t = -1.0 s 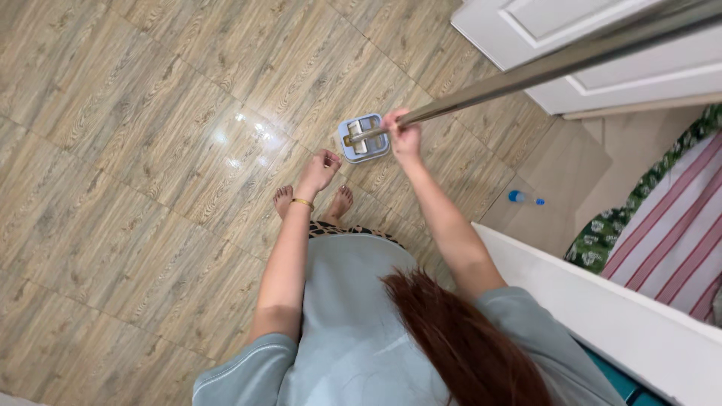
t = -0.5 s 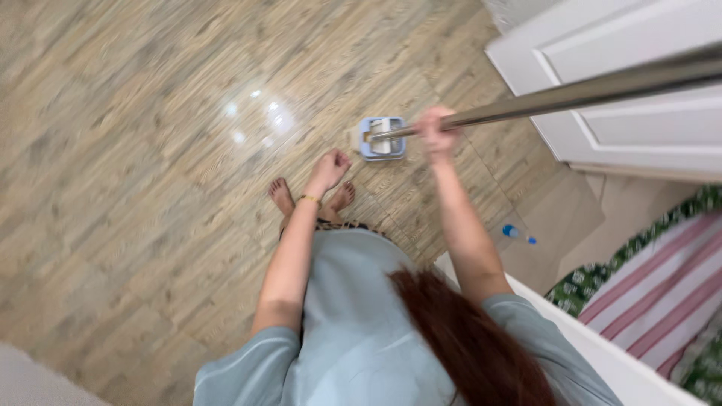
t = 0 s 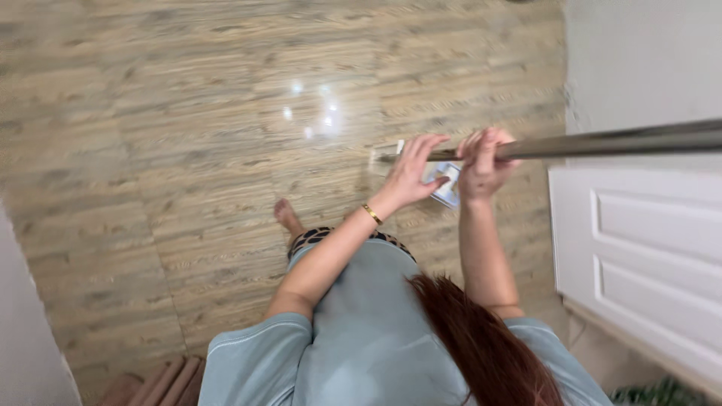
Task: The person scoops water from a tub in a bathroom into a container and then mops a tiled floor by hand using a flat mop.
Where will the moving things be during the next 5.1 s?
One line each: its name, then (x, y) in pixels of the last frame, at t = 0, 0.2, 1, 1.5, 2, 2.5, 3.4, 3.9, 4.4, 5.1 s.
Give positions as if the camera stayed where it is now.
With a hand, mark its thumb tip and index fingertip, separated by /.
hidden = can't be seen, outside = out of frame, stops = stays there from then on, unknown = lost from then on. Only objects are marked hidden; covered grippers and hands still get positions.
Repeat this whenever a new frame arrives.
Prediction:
flat mop with metal pole: (453, 155) (363, 143) (263, 128) (232, 97) outside outside outside outside outside outside
left hand: (442, 181)/(442, 142) (365, 151)/(361, 123) (283, 136)/(281, 121) (263, 100)/(259, 89) (153, 38)/outside outside outside outside outside outside
right hand: (492, 132)/(483, 150) (363, 128)/(366, 134) (295, 105)/(296, 122) (287, 102)/(302, 128) outside outside outside outside outside outside

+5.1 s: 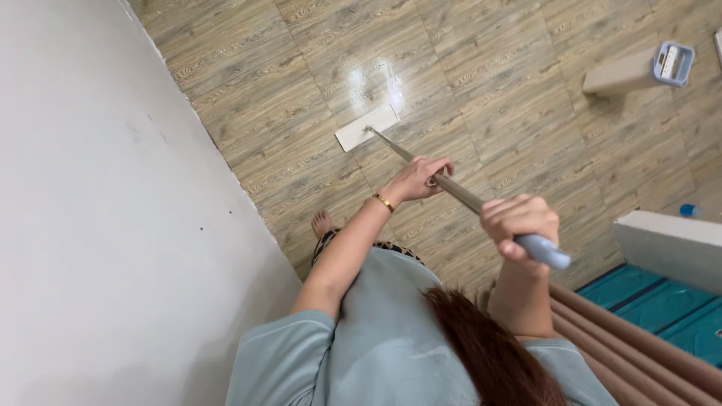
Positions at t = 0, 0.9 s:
flat mop with metal pole: (434, 177) (317, 210)
left hand: (450, 188)/(447, 177) (337, 213)/(337, 213)
right hand: (503, 247)/(512, 251) (375, 314)/(383, 307)

